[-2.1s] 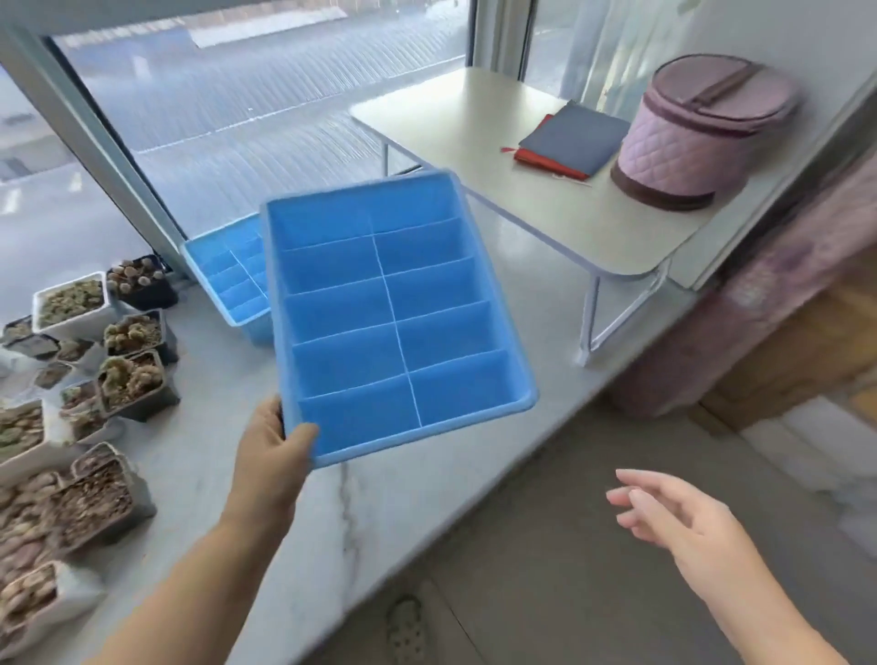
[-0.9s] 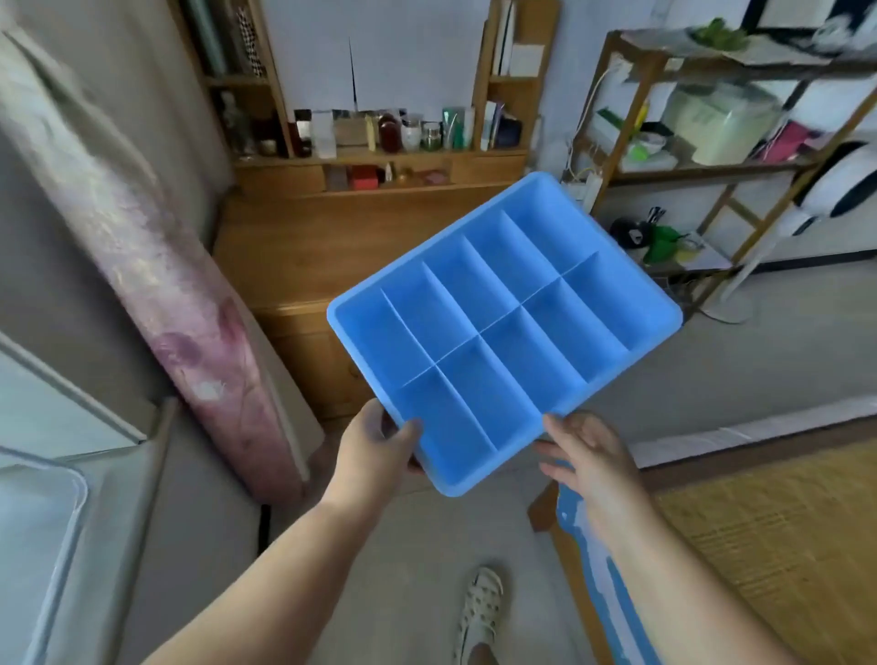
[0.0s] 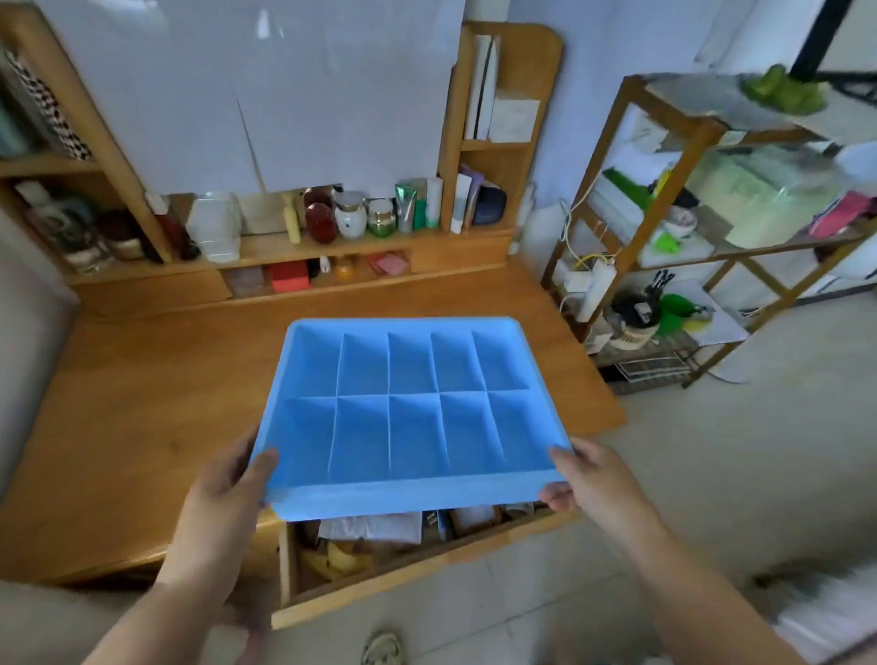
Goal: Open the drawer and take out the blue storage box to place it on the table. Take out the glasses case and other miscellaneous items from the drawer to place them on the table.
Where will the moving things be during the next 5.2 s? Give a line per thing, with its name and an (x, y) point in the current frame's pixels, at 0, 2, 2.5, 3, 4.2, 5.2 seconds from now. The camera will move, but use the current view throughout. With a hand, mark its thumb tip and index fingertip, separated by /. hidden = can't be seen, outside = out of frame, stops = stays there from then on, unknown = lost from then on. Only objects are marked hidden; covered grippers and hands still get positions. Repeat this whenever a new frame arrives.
wooden drawer: (411, 551) (475, 521) (526, 576) (509, 570) (518, 573) (518, 573)
blue ten-compartment storage box: (411, 409) (484, 331) stops
open beige glasses case with lettering: hidden hidden (598, 476) (598, 476) (418, 487) (364, 423)
bright pink oval glasses case: hidden (454, 485) (454, 485) (454, 485) (454, 485) (472, 544)
left hand: (272, 447)/(287, 424) (475, 592)/(469, 565) outside/(502, 652) outside/(516, 663) (406, 534)/(390, 496) (439, 624)/(442, 603)

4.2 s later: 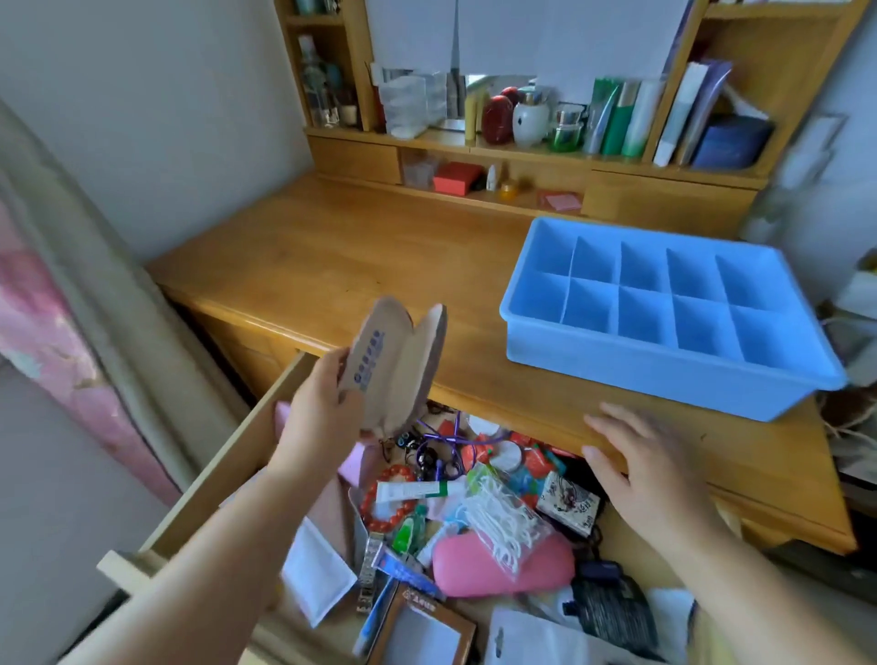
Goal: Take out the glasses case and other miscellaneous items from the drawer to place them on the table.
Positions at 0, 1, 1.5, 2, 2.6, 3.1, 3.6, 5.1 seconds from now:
open beige glasses case with lettering: (393, 365) (398, 293) stops
bright pink oval glasses case: (503, 564) (456, 556) (349, 388) (345, 287) (342, 301) stops
lilac triangular glasses case: (354, 459) (354, 459) (354, 459) (354, 459) (332, 423) (391, 254) (361, 238) (366, 244)
tan glasses case: (333, 514) (333, 514) (333, 514) (333, 514) (333, 514) (326, 526) (300, 439) (407, 245)
long white flat packet: (315, 569) (315, 569) (315, 569) (315, 569) (315, 569) (280, 559) (268, 453) (361, 494)
left hand: (342, 397)/(357, 349) (332, 556)/(346, 532) (356, 430)/(342, 387) (348, 306)/(313, 262) (316, 468)/(307, 450) (316, 511)/(302, 481) (290, 448)/(281, 424) (335, 511)/(338, 520)
right hand: (590, 449)/(588, 418) (467, 583)/(444, 505) (359, 379)/(373, 359) (366, 450)/(361, 430) (366, 438)/(381, 416) (390, 269)/(409, 274) (348, 223)/(373, 224) (404, 236)/(395, 238)

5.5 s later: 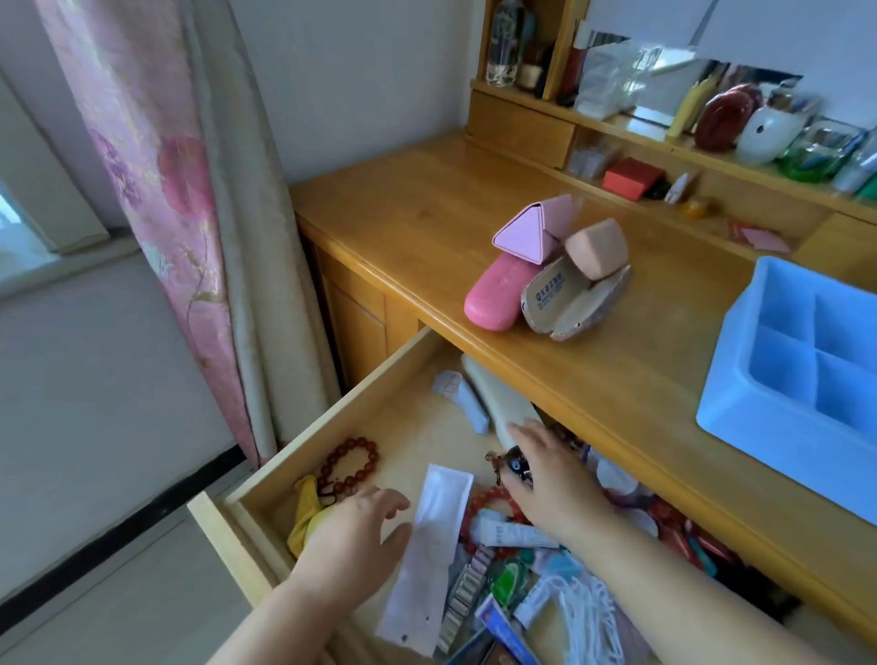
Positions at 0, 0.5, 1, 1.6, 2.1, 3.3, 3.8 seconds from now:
off-white glasses case: (502, 400) (471, 436) (612, 244) (665, 333) stops
pink cloth: hidden hidden hidden hidden (721, 553) (619, 539) hidden
bag of white floss picks: (589, 614) (589, 614) (589, 614) (589, 614) outside (506, 613) (506, 613)
purple cord: (569, 487) (569, 487) (569, 487) (569, 487) (569, 487) (569, 487) (511, 494)
left hand: (416, 517)/(415, 494) (406, 509)/(411, 484) (399, 513)/(406, 508) (434, 548)/(448, 520) (624, 607)/(631, 541) (439, 499)/(457, 464) (374, 465)/(402, 437)
right hand: (503, 464)/(504, 419) (495, 481)/(500, 434) (598, 264)/(633, 248) (622, 584)/(625, 523) outside/(628, 623) (660, 557)/(675, 537) (532, 480)/(544, 458)

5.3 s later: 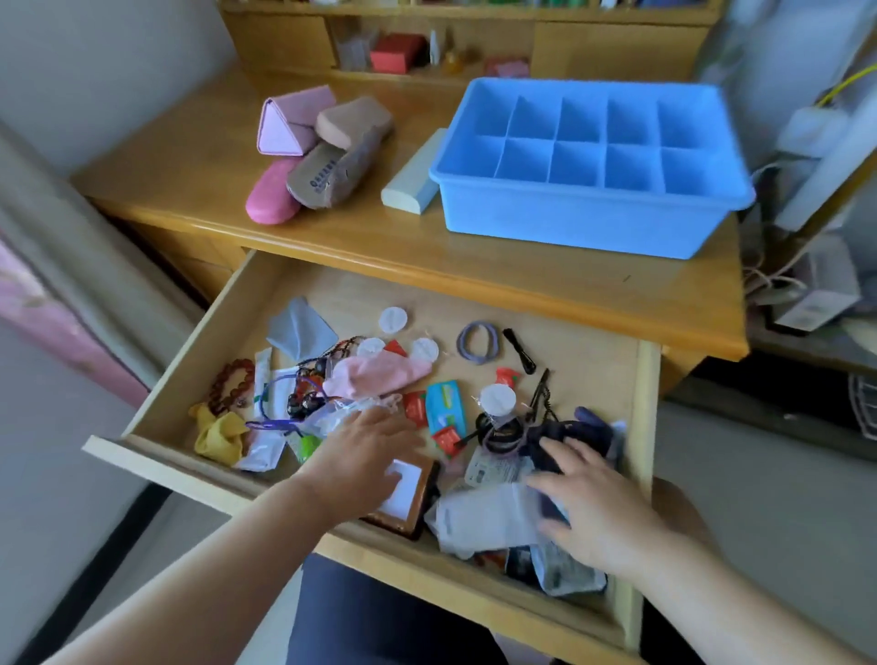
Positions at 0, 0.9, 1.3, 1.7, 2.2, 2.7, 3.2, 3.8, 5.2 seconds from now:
brown box with window lid: (401, 491) (415, 331) (416, 247) (402, 281) (392, 256) (378, 220) (393, 187) stops
pink cloth: (375, 373) (375, 373) (375, 373) (375, 373) (375, 373) (375, 373) (375, 373) (434, 361) (414, 357)
yellow cloth: (219, 433) (219, 433) (219, 433) (219, 433) (219, 433) (219, 433) (219, 433) (219, 433) (389, 370)
translucent packet with dark item: (493, 517) (481, 467) stops
left hand: (399, 471)/(427, 436) (409, 345)/(413, 335) (371, 247)/(396, 270) (416, 299)/(416, 272) (348, 290)/(338, 280) (330, 267)/(345, 259) (360, 219)/(358, 195) (399, 376)/(404, 369) (381, 379)/(396, 373)
right hand: (530, 512)/(515, 467) (421, 358)/(418, 360) (430, 233)/(413, 245) (401, 278)/(386, 276) (403, 288)/(401, 267) (425, 276)/(440, 222) (479, 300)/(473, 255) (465, 412)/(457, 367) (390, 368)/(381, 363)

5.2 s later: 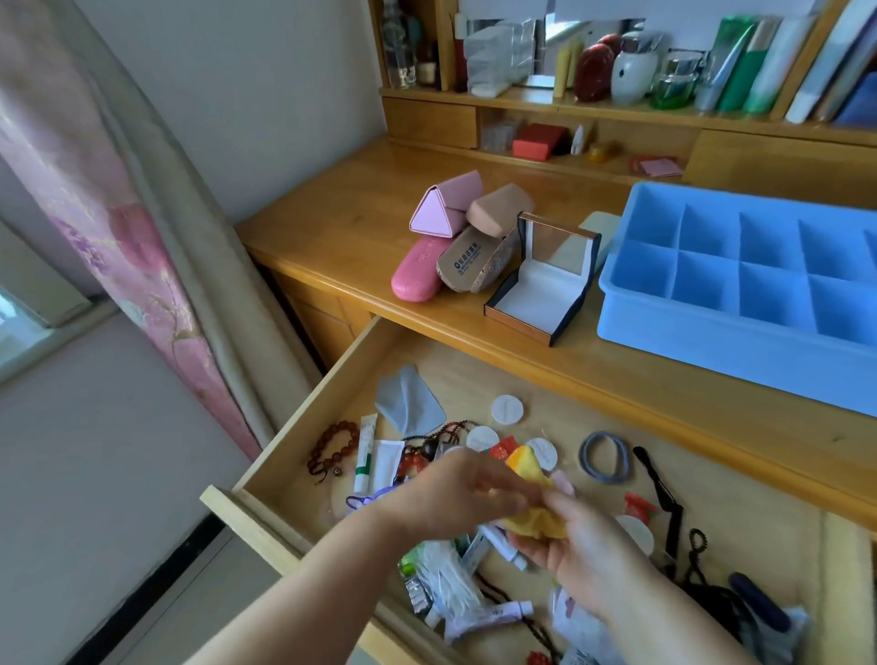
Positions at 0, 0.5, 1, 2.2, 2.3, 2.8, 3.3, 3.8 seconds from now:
pink cloth: (562, 484) (638, 486) (783, 598) outside outside outside outside (876, 600)
pale pink cloth: hidden (497, 492) hidden (773, 594) (769, 598) (821, 596) (830, 594) (758, 599)
yellow cloth: (532, 494) (592, 498) (697, 564) (794, 566) (793, 568) (868, 572) (870, 569) hidden
light blue cloth: (410, 400) (459, 394) (697, 628) (780, 656) (781, 661) (837, 652) (844, 654) hidden
translucent packet with dark item: (586, 627) (586, 627) (586, 627) (552, 510) (559, 476) (584, 453) stops
sealed pod with printed label: hidden hidden hidden (614, 624) (614, 624) (562, 528) (548, 546) (548, 546)
left hand: (520, 502)/(537, 496) (463, 431)/(467, 416) (499, 507)/(515, 483) (523, 504)/(526, 476) (508, 483)/(468, 435) (575, 608)/(586, 576) (621, 609)/(620, 598) (728, 510)/(747, 526)
right hand: (523, 484)/(513, 474) (599, 495)/(609, 474) (699, 589)/(680, 534) (778, 576)/(771, 569) (770, 576)/(765, 577) (825, 580)/(820, 581) (828, 568)/(835, 581) (725, 566)/(725, 553)

